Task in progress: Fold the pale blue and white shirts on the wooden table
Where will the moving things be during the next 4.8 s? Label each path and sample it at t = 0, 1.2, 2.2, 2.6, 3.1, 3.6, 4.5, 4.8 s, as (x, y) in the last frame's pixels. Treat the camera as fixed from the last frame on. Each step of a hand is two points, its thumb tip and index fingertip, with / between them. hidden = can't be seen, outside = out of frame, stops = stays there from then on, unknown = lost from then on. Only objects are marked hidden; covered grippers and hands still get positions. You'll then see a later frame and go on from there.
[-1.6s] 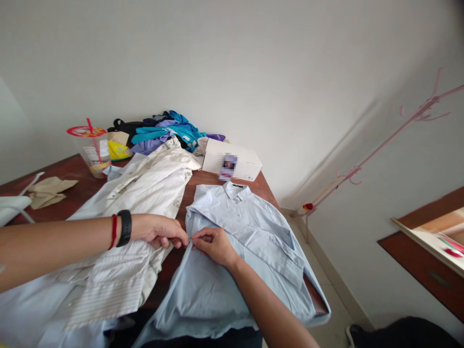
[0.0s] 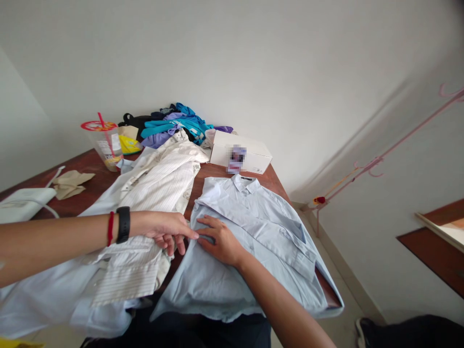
pale blue long-sleeved shirt: (245, 247) (247, 249) (235, 244) (235, 243) (239, 244) (239, 242) (234, 236) (237, 238)
left hand: (200, 242)/(189, 244) (177, 313)/(149, 325) (194, 218)/(200, 201) (195, 223)/(203, 203) (187, 237)/(212, 221) (214, 197)/(215, 188) (213, 184)/(218, 174) (216, 184)/(218, 174)
right hand: (199, 241)/(193, 235) (196, 243)/(191, 230) (245, 202)/(239, 197) (252, 200)/(247, 194) (246, 212)/(244, 197) (251, 216)/(241, 203) (218, 180)/(222, 186) (226, 188)/(232, 192)

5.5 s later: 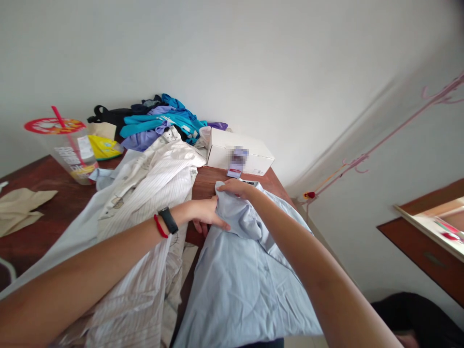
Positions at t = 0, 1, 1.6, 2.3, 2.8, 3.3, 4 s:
pale blue long-sleeved shirt: (246, 257) (248, 260) (248, 258) (254, 260) (253, 262) (252, 264) (251, 266)
left hand: (231, 231)/(223, 202) (197, 260)/(204, 245) (217, 240)/(224, 202) (199, 234)/(227, 213) (203, 235)/(226, 208) (201, 235)/(229, 209) (224, 229)/(232, 208)
right hand: (215, 191)/(224, 191) (220, 186)/(220, 182) (221, 188)/(226, 189) (269, 231)/(273, 233) (326, 228)/(325, 233) (368, 275)/(340, 248) (389, 288)/(363, 267)

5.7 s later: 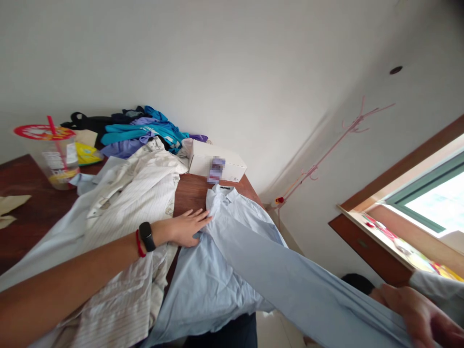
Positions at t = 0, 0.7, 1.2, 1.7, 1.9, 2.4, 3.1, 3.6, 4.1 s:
pale blue long-sleeved shirt: (228, 256) (227, 253) (232, 253) (238, 254) (241, 259) (232, 257) (247, 254) (256, 256) (255, 258)
left hand: (195, 240)/(213, 219) (201, 217)/(211, 203) (209, 217)/(206, 212) (208, 242)/(209, 225) (216, 245)/(218, 223) (199, 298)/(190, 244) outside/(237, 292) (227, 310)/(251, 322) (229, 235)/(231, 239)

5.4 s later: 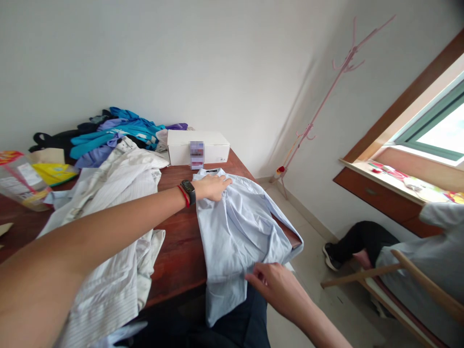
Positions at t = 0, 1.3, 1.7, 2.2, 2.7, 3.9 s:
pale blue long-sleeved shirt: (239, 230) (231, 223) (230, 220) (231, 218) (233, 218) (237, 225)
left hand: (220, 193)/(231, 185) (206, 182)/(204, 178) (204, 175)/(195, 176) (202, 175)/(193, 178) (198, 175)/(195, 177) (217, 216)/(215, 191)
right hand: (247, 276)/(255, 287) (219, 179)/(219, 180) (217, 182)/(223, 185) (224, 190)/(232, 194) (232, 187)/(243, 191) (275, 206)/(275, 210)

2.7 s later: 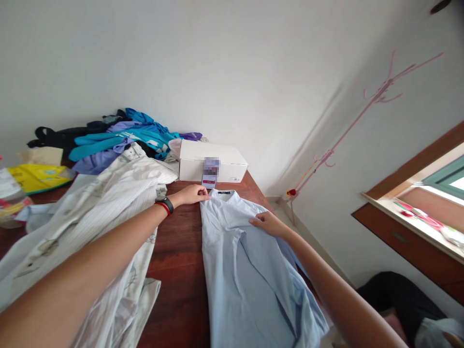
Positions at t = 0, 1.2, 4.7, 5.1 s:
pale blue long-sleeved shirt: (248, 263) (255, 279) (252, 283) (255, 284)
left hand: (211, 197)/(205, 198) (230, 261)/(228, 221) (208, 204)/(209, 214) (209, 205)/(212, 216)
right hand: (250, 220)/(263, 226) (311, 264)/(307, 265) outside outside

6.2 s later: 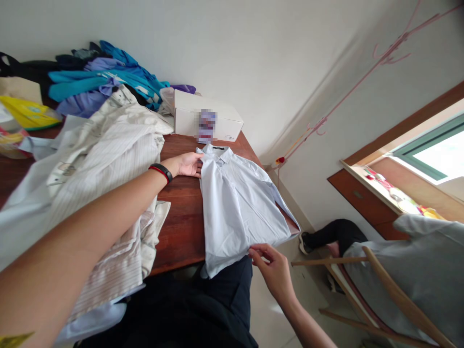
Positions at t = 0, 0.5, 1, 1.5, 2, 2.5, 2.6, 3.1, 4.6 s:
pale blue long-sleeved shirt: (238, 205) (239, 204) (240, 204) (240, 206) (241, 205) (240, 206) (242, 206) (251, 211) (240, 207)
left hand: (205, 156)/(208, 161) (206, 156)/(208, 160) (205, 156)/(208, 161) (205, 155)/(207, 160) (209, 152)/(208, 159) (203, 168)/(205, 147) (207, 174)/(211, 153) (200, 266)/(228, 240) (209, 152)/(200, 158)
right hand: (249, 251)/(248, 251) (245, 248)/(249, 255) (261, 245)/(264, 249) (247, 264)/(253, 246) (239, 271)/(253, 248) (234, 275)/(250, 245) (235, 276)/(249, 244) (226, 261)/(217, 242) (201, 183)/(198, 183)

